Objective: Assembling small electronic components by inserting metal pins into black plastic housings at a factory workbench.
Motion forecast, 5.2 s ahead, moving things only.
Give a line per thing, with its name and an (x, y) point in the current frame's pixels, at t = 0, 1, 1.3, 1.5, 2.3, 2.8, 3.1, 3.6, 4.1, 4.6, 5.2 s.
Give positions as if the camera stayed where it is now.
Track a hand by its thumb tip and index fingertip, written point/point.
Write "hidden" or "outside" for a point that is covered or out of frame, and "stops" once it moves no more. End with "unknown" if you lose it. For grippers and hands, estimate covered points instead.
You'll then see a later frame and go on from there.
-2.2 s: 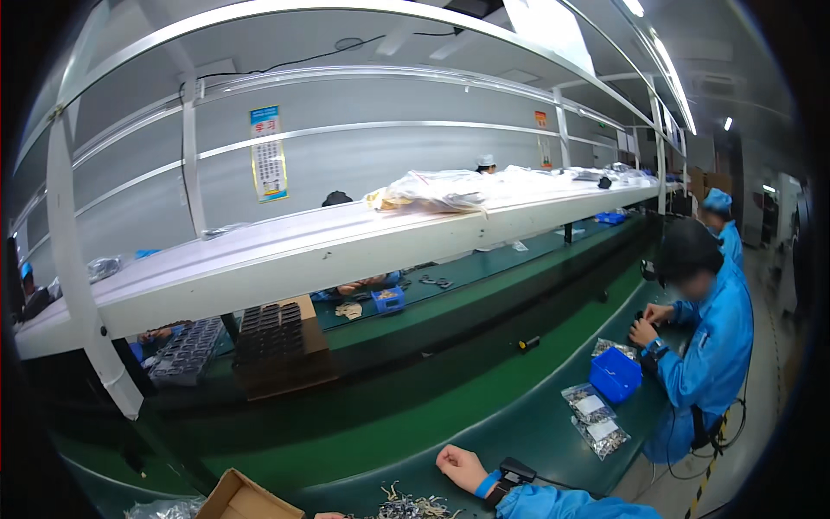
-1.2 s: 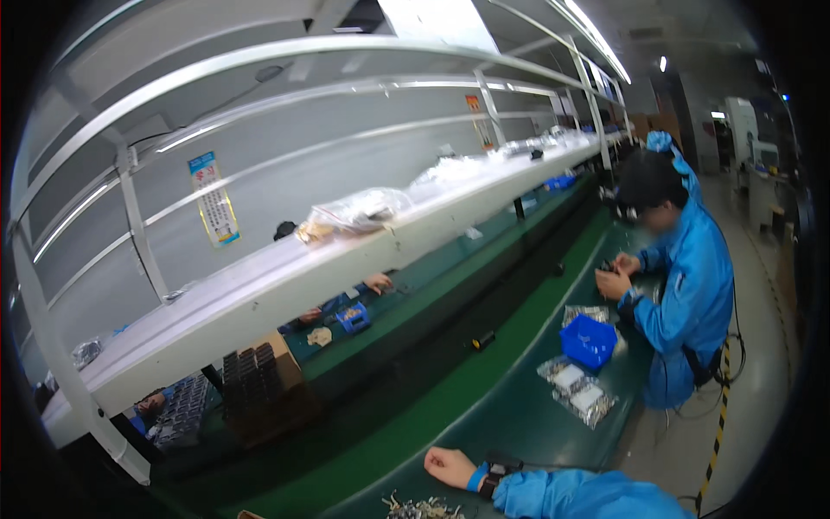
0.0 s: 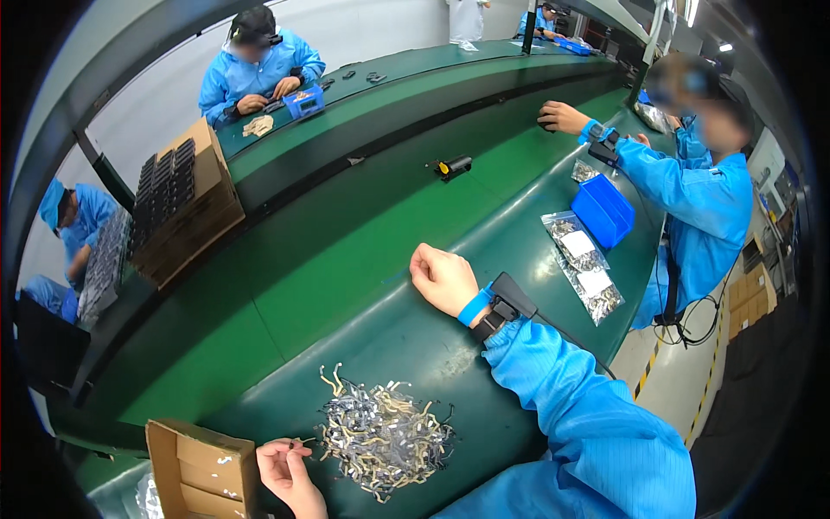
black plastic housing with yellow cap: (454, 167) (454, 167) (454, 167) (454, 167) (393, 203) (373, 212) (370, 233) (346, 251) stops
right hand: (417, 267)/(420, 266) (416, 272)/(419, 271) (417, 272)/(420, 271) (417, 272)/(420, 271) (430, 219)/(424, 206) (414, 234)/(400, 206) (407, 252)/(393, 232) (403, 270)/(393, 257) (403, 278)/(398, 265) (410, 266)/(405, 265) (412, 260)/(408, 260)

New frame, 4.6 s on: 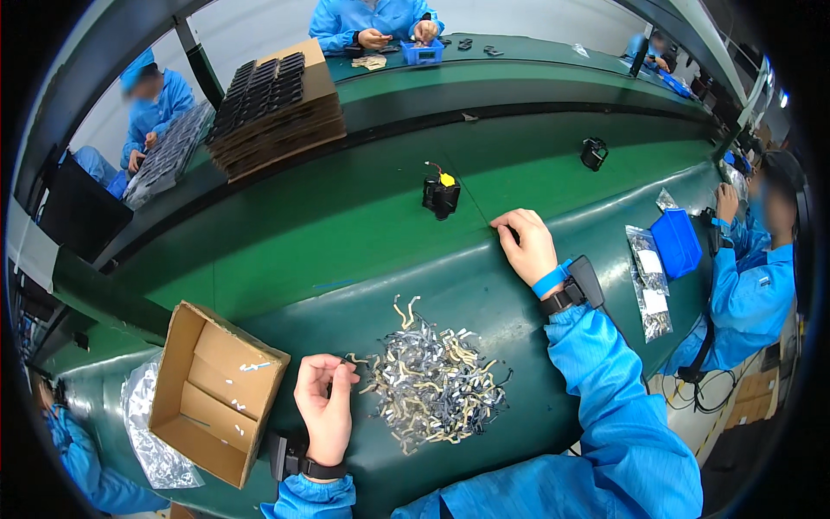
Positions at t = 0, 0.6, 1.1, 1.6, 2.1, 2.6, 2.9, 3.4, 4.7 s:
right hand: (505, 227)/(500, 225) (509, 222)/(505, 221) (513, 213)/(511, 218) (510, 216)/(508, 229) (508, 217)/(512, 232) stops

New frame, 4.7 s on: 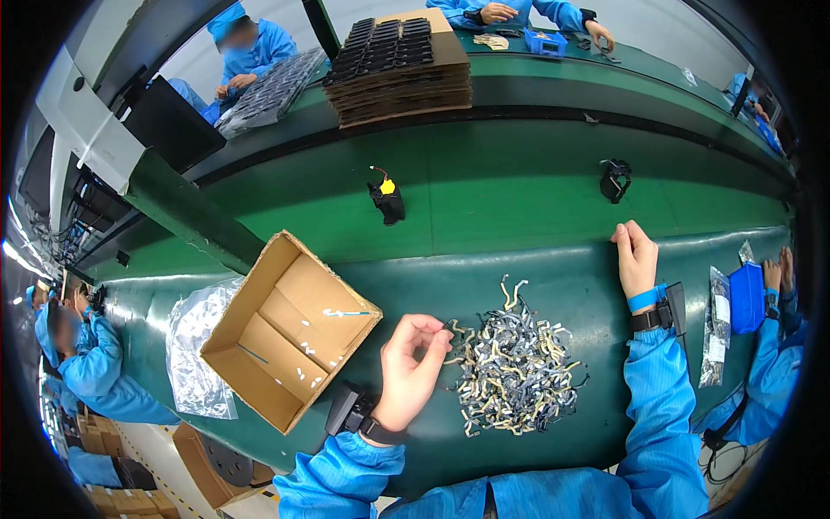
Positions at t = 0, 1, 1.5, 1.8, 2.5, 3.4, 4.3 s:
short thin wire with metal pin: hidden (454, 332) (453, 326) (450, 328) (439, 321) stops
right hand: (621, 224)/(621, 240) (614, 227)/(615, 240) (612, 227)/(613, 238) (606, 233)/(609, 243) (597, 229)/(600, 235) (600, 232)/(603, 236) (592, 236)/(600, 239)

